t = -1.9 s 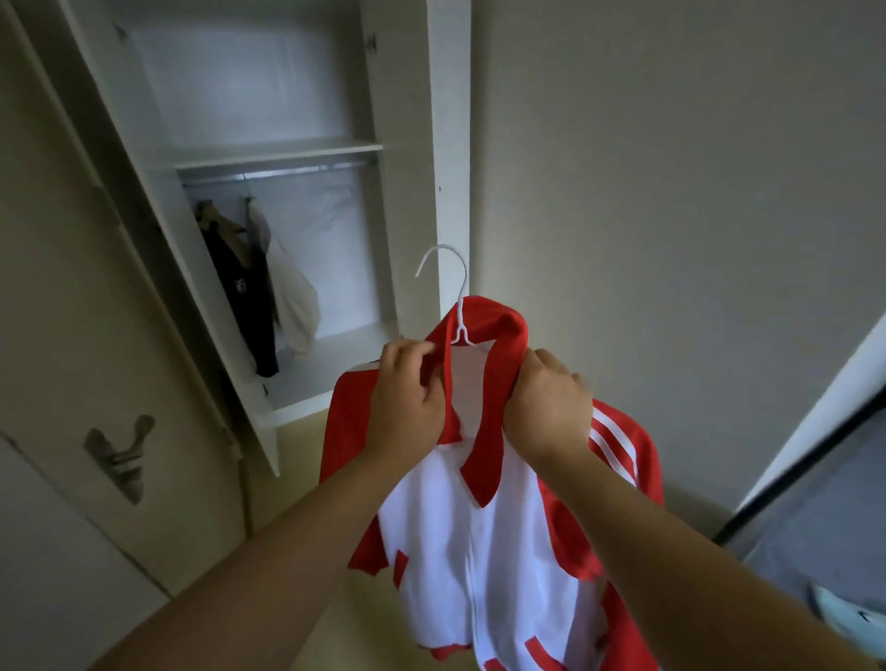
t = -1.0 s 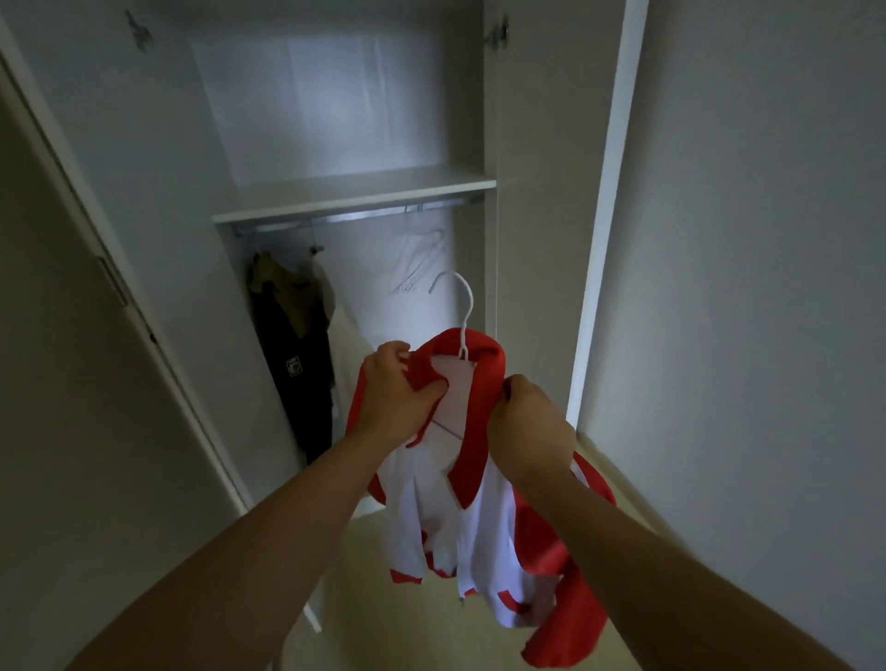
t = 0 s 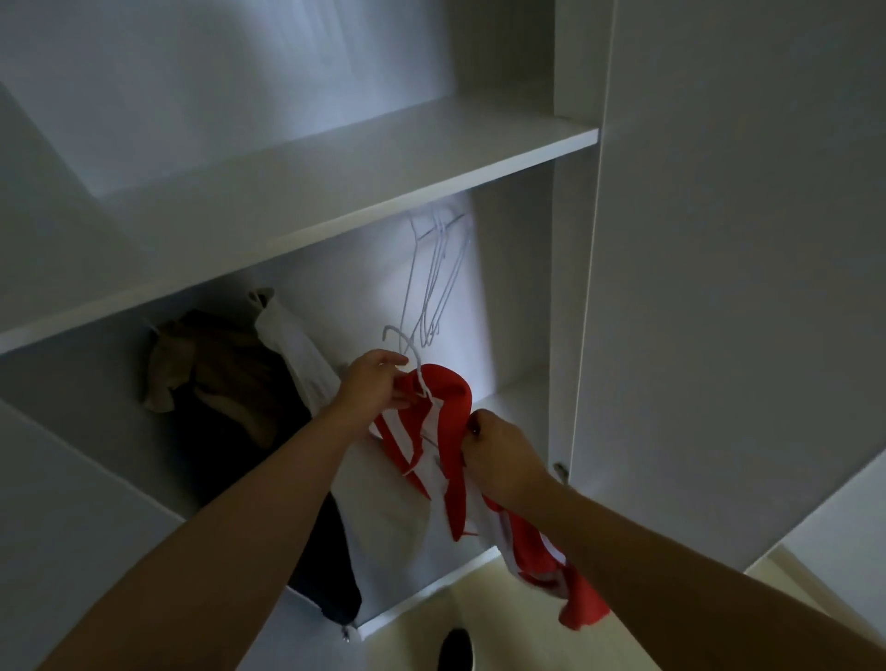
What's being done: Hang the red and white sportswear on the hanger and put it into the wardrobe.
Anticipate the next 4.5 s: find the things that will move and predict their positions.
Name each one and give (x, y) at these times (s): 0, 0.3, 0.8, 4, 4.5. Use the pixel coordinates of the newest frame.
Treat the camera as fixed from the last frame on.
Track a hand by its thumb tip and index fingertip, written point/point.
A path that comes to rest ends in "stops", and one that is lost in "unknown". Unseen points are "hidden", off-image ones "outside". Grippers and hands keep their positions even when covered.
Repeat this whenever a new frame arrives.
red and white sports jacket: (457, 477) (399, 416) (412, 422) (433, 328) (454, 350)
white wire hanger: (425, 390) (389, 356) (417, 340) hidden hidden
left hand: (392, 373)/(405, 365) (394, 341)/(386, 340) (413, 325)/(418, 319) (416, 419)/(416, 424) (436, 442)/(430, 447)
right hand: (465, 423)/(459, 439) (414, 388)/(408, 399) (425, 373)/(424, 380) (461, 432)/(463, 430) (470, 443)/(474, 444)

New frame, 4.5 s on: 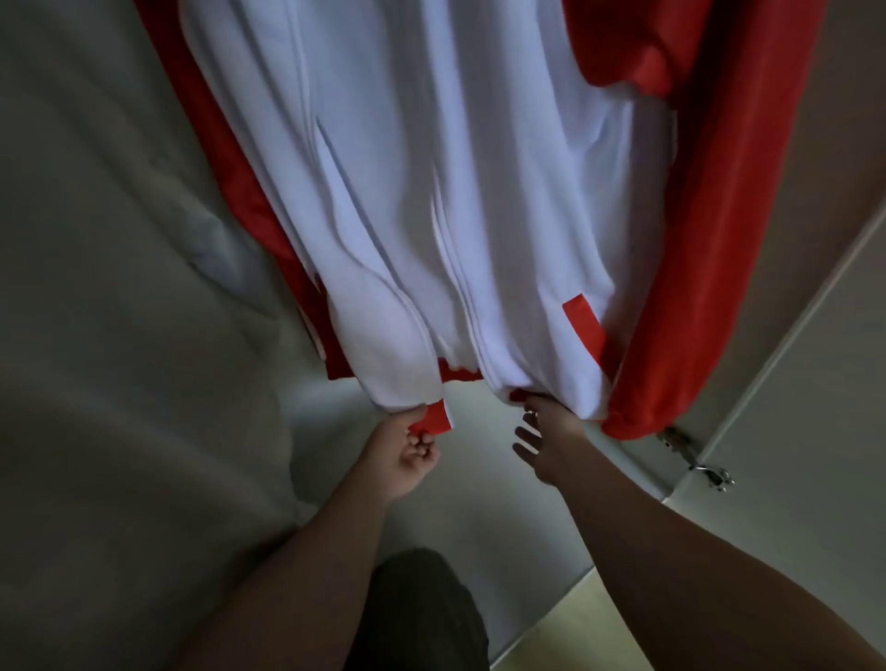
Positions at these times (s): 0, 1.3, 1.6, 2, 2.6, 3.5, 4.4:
red and white sports jacket: (457, 194) (495, 290) (485, 302) (474, 306) (445, 338) (430, 356) (437, 362)
left hand: (431, 412)/(420, 423) (478, 437)/(476, 443) (481, 423)/(482, 439) (435, 423)/(446, 422) (412, 445)/(410, 453) (398, 458)/(385, 455) (412, 466)/(403, 453)
right hand: (510, 402)/(517, 405) (522, 498)/(501, 487) (494, 497)/(496, 492) (480, 446)/(488, 432) (436, 473)/(446, 461) (411, 484)/(426, 475) (413, 474)/(432, 468)

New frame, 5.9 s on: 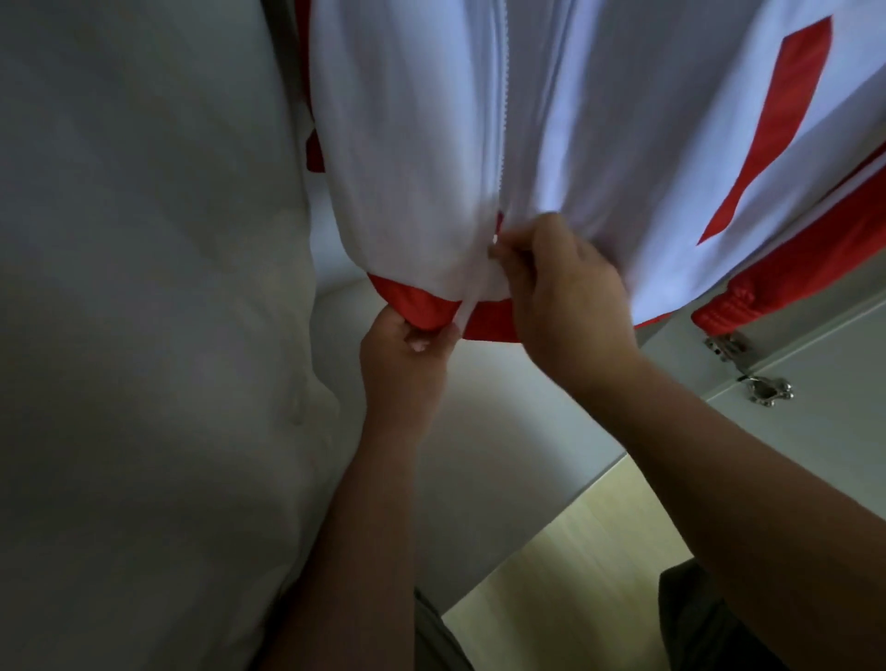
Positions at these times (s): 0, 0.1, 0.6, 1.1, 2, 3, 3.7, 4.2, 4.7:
red and white sports jacket: (533, 152) (542, 126) outside outside hidden hidden hidden hidden hidden
left hand: (469, 311)/(449, 328) (464, 315)/(435, 320) (492, 243)/(498, 276) (555, 95)/(527, 148) unknown
right hand: (506, 251)/(515, 253) (506, 224)/(520, 231) (526, 180)/(531, 187) outside unknown

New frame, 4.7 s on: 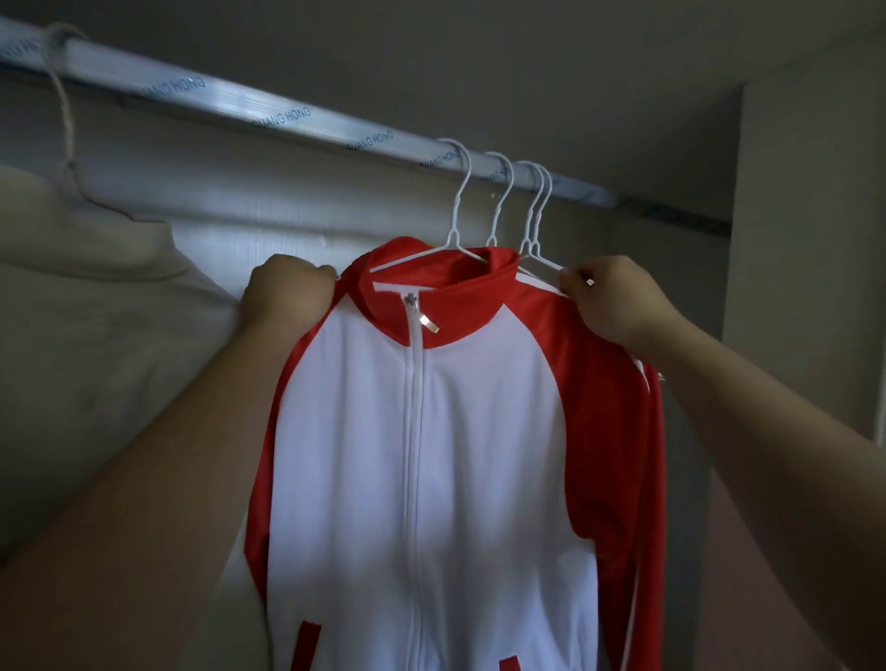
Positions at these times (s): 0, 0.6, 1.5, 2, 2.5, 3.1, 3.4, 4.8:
red and white sports jacket: (450, 463) (441, 469) (443, 442) (448, 444) (447, 453) (455, 446) (463, 448) (450, 473)
white wire hanger: (453, 242) (453, 242) (453, 242) (453, 242) (453, 242) (453, 242) (453, 242) (435, 188)
left hand: (324, 272)/(315, 299) (376, 242)/(348, 288) (354, 229)/(344, 277) (338, 227)/(339, 278) (279, 261)/(289, 313) (303, 266)/(303, 317) (301, 280)/(311, 326) (435, 241)/(464, 251)
right hand: (563, 269)/(573, 306) (612, 337)/(612, 338) (509, 242)/(525, 234) (523, 246)/(529, 285) (524, 265)/(538, 300) (554, 276)/(562, 311) (549, 268)/(554, 290) (518, 286)/(555, 336)

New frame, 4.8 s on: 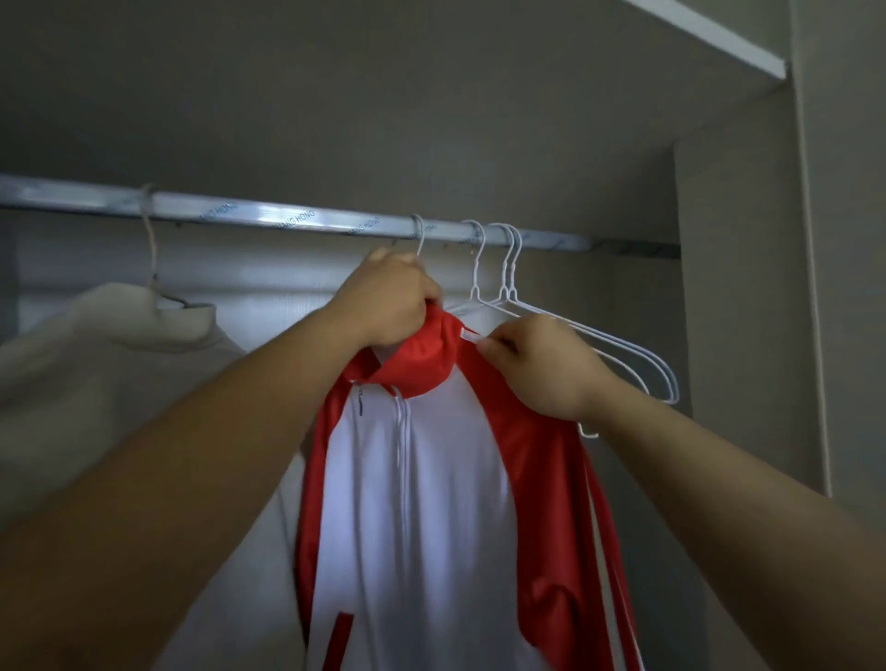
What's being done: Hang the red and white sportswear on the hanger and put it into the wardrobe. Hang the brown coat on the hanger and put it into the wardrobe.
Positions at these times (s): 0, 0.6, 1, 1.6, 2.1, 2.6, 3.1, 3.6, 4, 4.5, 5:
red and white sports jacket: (450, 498) (324, 527) (303, 565) (303, 565) (303, 565) (303, 565) (303, 565) (303, 565) hidden hidden hidden
white wire hanger: (418, 256) (268, 215) (268, 270) (268, 270) (268, 270) hidden hidden hidden hidden hidden hidden
white wire hanger: (491, 310) (491, 310) (491, 310) (493, 324) (542, 385) (637, 374) outside hidden hidden hidden hidden
left hand: (417, 299)/(444, 304) (302, 280)/(306, 284) (476, 282)/(434, 316) (486, 257)/(480, 274) (521, 305)/(509, 322) (576, 307)/(545, 357) (690, 301)/(699, 340) unknown
right hand: (476, 333)/(512, 371) (304, 350)/(321, 411) (576, 353)/(585, 330) (583, 324)/(593, 355) (666, 379)/(671, 389) (775, 349)/(812, 402) outside unknown

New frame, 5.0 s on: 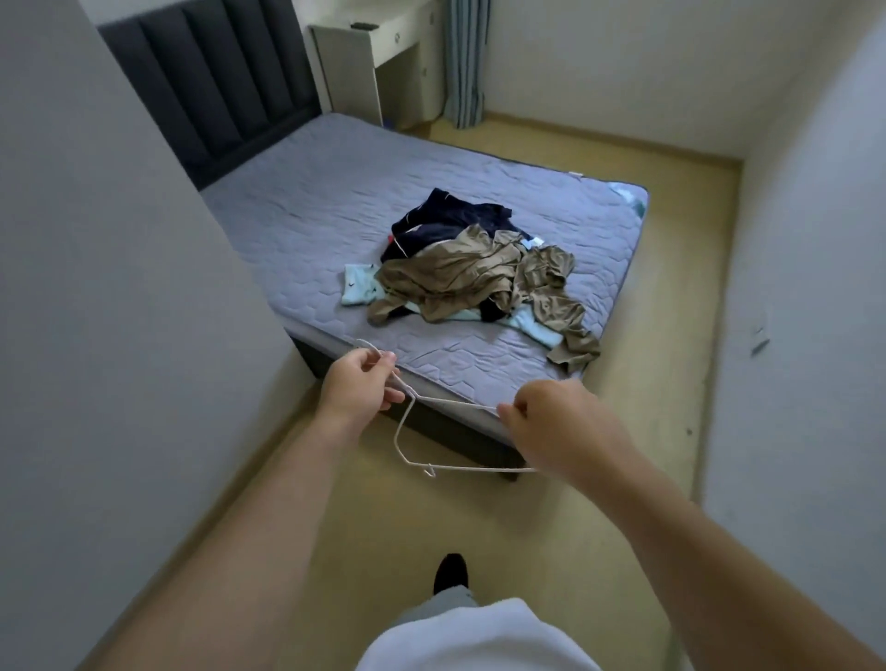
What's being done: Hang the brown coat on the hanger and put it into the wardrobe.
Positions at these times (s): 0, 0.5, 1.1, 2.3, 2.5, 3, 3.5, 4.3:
white wire hanger: (457, 432) (561, 277) (548, 205) (523, 259) (529, 252) (548, 194) (533, 172) (567, 118)
brown coat: (478, 281) (478, 281) (478, 281) (478, 281) (493, 273) (514, 226) (501, 227) (513, 228)
left hand: (388, 355)/(394, 366) (538, 214)/(533, 225) (563, 175)/(560, 184) (479, 260)/(473, 262) (477, 247)/(475, 244) (509, 177)/(506, 176) (515, 112)/(525, 98) (492, 146)/(501, 140)
right hand: (502, 398)/(535, 428) (596, 289)/(609, 301) (549, 211)/(548, 229) (527, 238)/(530, 254) (534, 233)/(536, 248) (549, 176)/(550, 194) (523, 177)/(527, 170) (539, 109)/(546, 106)

